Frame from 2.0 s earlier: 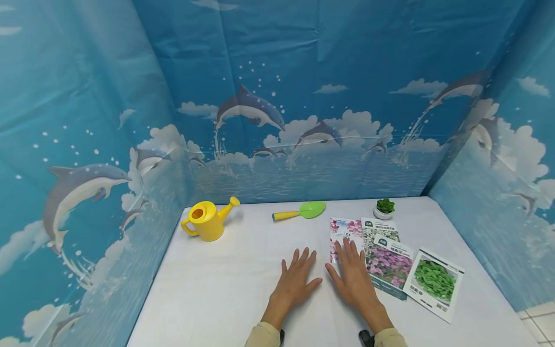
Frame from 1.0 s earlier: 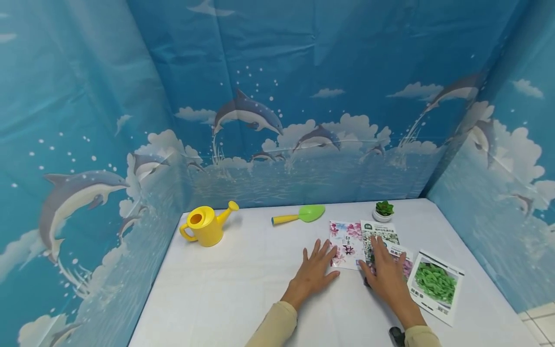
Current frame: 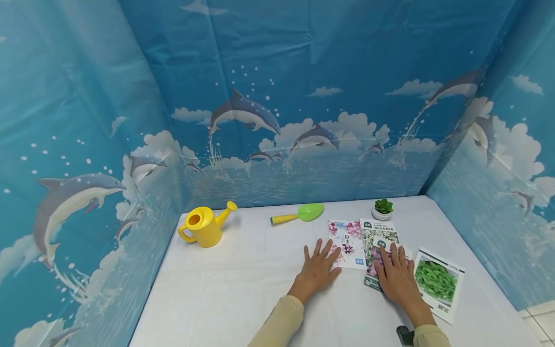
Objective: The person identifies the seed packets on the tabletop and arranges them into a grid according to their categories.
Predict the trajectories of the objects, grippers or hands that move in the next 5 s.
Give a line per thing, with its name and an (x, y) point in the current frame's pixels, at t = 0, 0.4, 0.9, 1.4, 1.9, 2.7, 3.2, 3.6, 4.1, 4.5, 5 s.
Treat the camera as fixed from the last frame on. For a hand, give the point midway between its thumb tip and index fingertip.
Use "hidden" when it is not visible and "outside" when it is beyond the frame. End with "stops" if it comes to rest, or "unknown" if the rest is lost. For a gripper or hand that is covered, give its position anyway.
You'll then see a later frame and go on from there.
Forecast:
pink cherry blossom packet: (347, 244) (345, 245) (339, 249) (331, 253) (324, 257) (317, 262) (311, 266) (308, 269) (302, 273) (298, 276) (295, 280)
left hand: (349, 259) (346, 260) (340, 265) (333, 270) (326, 275) (319, 281) (313, 286) (310, 289) unknown

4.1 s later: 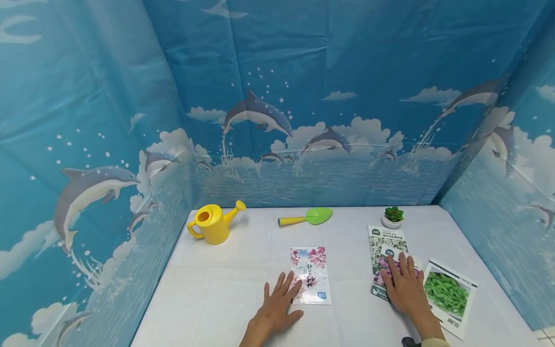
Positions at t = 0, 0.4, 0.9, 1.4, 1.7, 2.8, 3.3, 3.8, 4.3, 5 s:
pink cherry blossom packet: (308, 276) (303, 278) (300, 283) (298, 285) (297, 289) (293, 292) (293, 297) (294, 301) stops

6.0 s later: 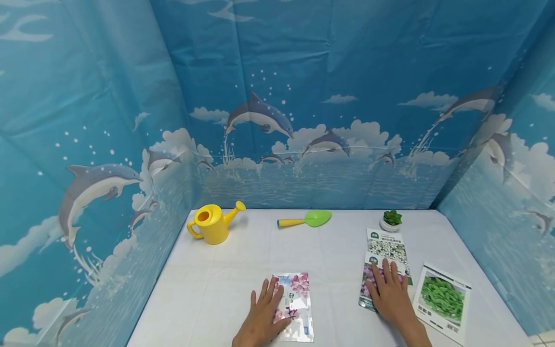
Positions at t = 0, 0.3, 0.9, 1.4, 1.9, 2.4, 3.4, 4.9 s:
purple flower seed packet: (384, 283) (381, 284) (373, 287) (367, 288) (361, 290) (356, 293) (347, 302) (347, 308)
right hand: (379, 273) (376, 274) (366, 278) (359, 279) (354, 281) (348, 284) (341, 294) (340, 297)

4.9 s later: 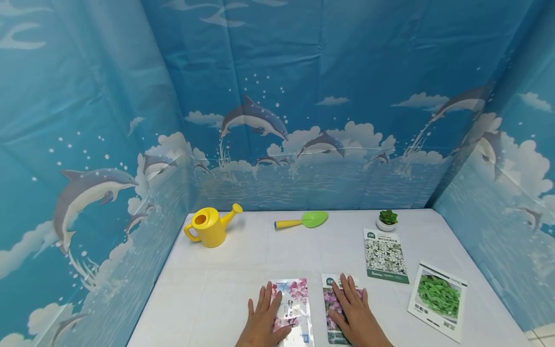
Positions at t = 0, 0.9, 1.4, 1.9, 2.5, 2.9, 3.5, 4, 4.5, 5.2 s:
white flower seed packet: (384, 255) (384, 255) (384, 255) (384, 255) (384, 255) (384, 255) (385, 255) (381, 254) (373, 253) (362, 251)
left hand: (295, 309) (294, 302) (295, 296) (326, 282) (367, 271) (382, 278) (387, 284) (383, 281) (374, 279) (364, 277)
right hand: (337, 298) (396, 274) (417, 276) (425, 284) stops

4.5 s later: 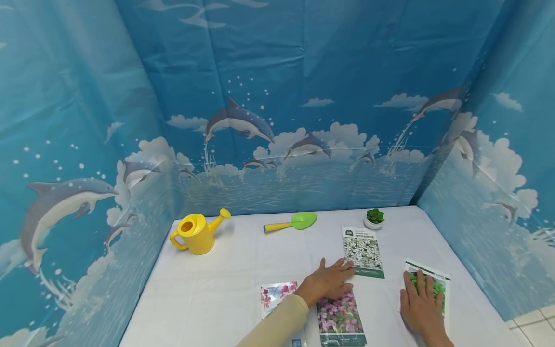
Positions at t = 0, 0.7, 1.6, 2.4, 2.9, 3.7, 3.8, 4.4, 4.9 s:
white flower seed packet: (362, 252) (352, 251) (336, 249) (323, 248) (317, 251) (305, 252) (303, 252) (296, 251) (290, 252)
left hand: (363, 278) (354, 276) (340, 272) (328, 269) (321, 273) (308, 274) (307, 274) (299, 274) (293, 277)

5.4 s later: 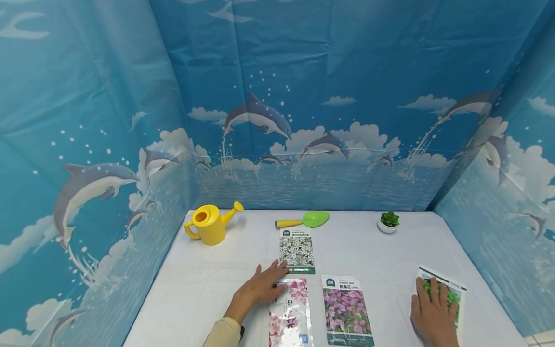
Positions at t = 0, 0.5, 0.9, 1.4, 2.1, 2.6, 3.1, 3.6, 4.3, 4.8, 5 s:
green vegetable seed packet: (439, 304) (439, 304) (439, 304) (439, 304) (439, 304) (439, 304) (439, 304) (434, 302) (423, 292) (416, 286) (411, 283)

